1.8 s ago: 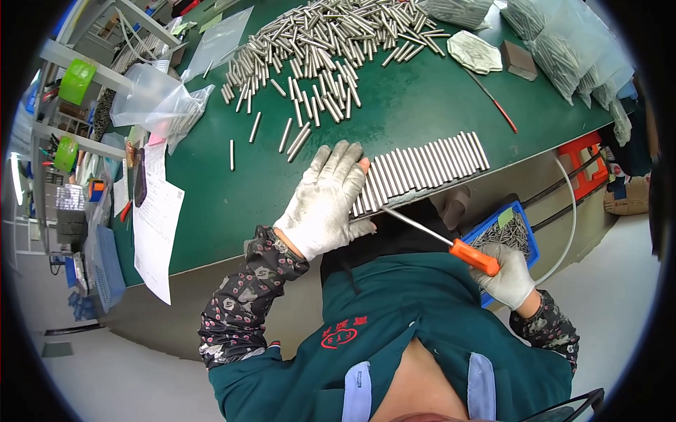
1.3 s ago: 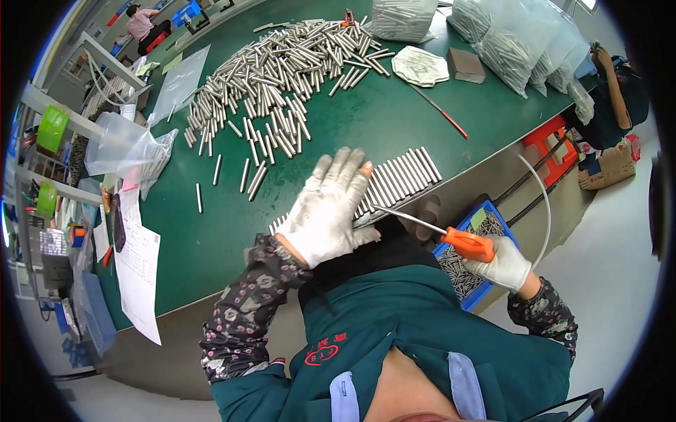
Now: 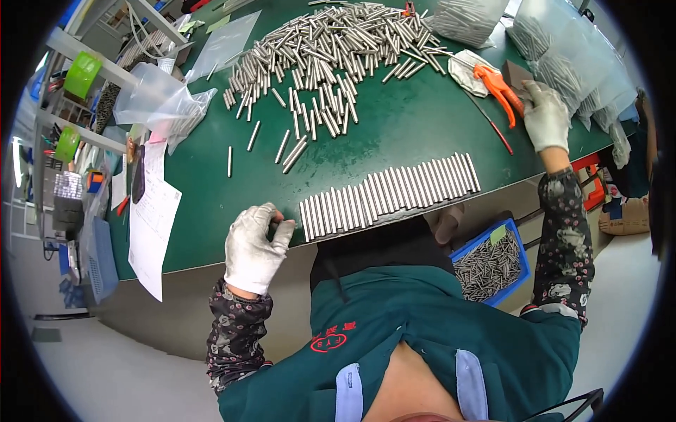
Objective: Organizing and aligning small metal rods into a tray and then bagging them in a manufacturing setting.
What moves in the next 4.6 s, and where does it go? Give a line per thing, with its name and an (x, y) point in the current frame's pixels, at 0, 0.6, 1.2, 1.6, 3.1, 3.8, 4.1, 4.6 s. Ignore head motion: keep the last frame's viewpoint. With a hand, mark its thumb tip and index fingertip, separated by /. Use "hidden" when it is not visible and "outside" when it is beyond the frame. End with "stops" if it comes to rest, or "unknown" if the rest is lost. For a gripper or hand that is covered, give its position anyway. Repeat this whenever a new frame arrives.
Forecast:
bundle of metal rods: (346, 207) (348, 209) (338, 211) (338, 210) (306, 215) (311, 218) (313, 220) (332, 257)
left hand: (281, 221)/(273, 215) (305, 222)/(288, 225) (302, 227)/(283, 233) (289, 222)/(277, 223) (291, 264)/(262, 205) (296, 224)/(289, 216) (298, 248)/(294, 234) (301, 240)/(331, 227)
right hand: (525, 100)/(522, 83) (414, 227)/(412, 193) (390, 241)/(386, 210) (393, 209)/(381, 192) (329, 269)/(311, 225) (298, 218)/(287, 187) (302, 228)/(300, 204) (321, 266)/(314, 247)

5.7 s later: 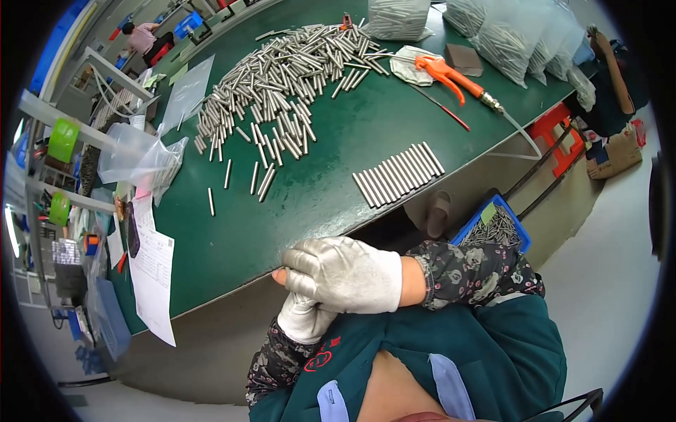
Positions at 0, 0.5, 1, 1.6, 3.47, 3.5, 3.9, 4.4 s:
left hand: (308, 293)/(322, 253) (296, 258)/(285, 224) (289, 208)/(264, 179) (292, 209)/(268, 179) (291, 206)/(272, 181) (292, 206)/(272, 181) (291, 208)/(272, 182) (293, 207)/(280, 181)
right hand: (313, 298)/(279, 272) (286, 268)/(244, 236) (287, 212)/(273, 192) (286, 209)/(277, 193) (284, 201)/(283, 191) stops

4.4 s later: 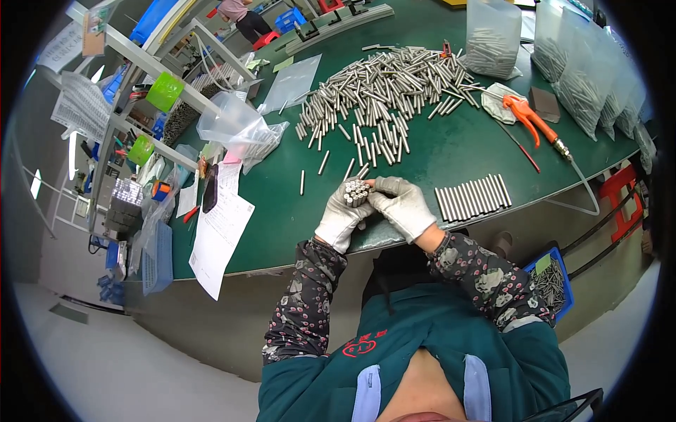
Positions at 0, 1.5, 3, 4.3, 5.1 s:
bundle of metal rods: (356, 192) (357, 192) (411, 170) stops
single metal rod: hidden hidden hidden (503, 139) (527, 169)
left hand: (375, 206)/(369, 181) (377, 206)/(367, 179) (430, 185)/(421, 157) (432, 181)/(423, 163) (431, 184)/(419, 151)
right hand: (371, 196)/(368, 186) (368, 199)/(373, 191) (431, 180)/(432, 170) (502, 141)/(500, 137) (466, 186)/(463, 180)

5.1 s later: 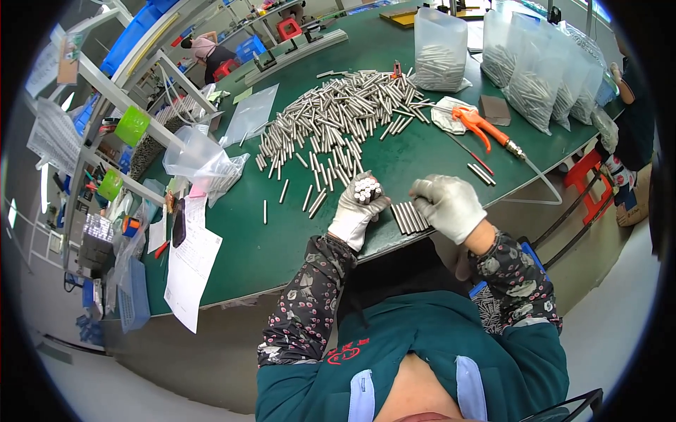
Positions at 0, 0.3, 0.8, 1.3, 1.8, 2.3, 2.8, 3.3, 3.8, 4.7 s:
single metal rod: hidden hidden hidden hidden (441, 160) (460, 169) (477, 177) stops
left hand: (388, 201)/(373, 171) (382, 197)/(373, 174) (379, 193)/(370, 182) (374, 186)/(372, 177) (389, 193)/(378, 185) (384, 196)/(374, 185) (387, 205)/(374, 174) (388, 205)/(375, 175) (388, 199)/(379, 170) (386, 197)/(377, 176)
right hand: (421, 198)/(418, 194) (389, 220)/(385, 212) (376, 223)/(374, 214) (364, 197)/(362, 191) (437, 146)/(439, 141) (443, 169)/(444, 160) (375, 198)/(369, 180) (375, 197)/(371, 181) (377, 192)/(370, 179) (381, 185)/(375, 176)

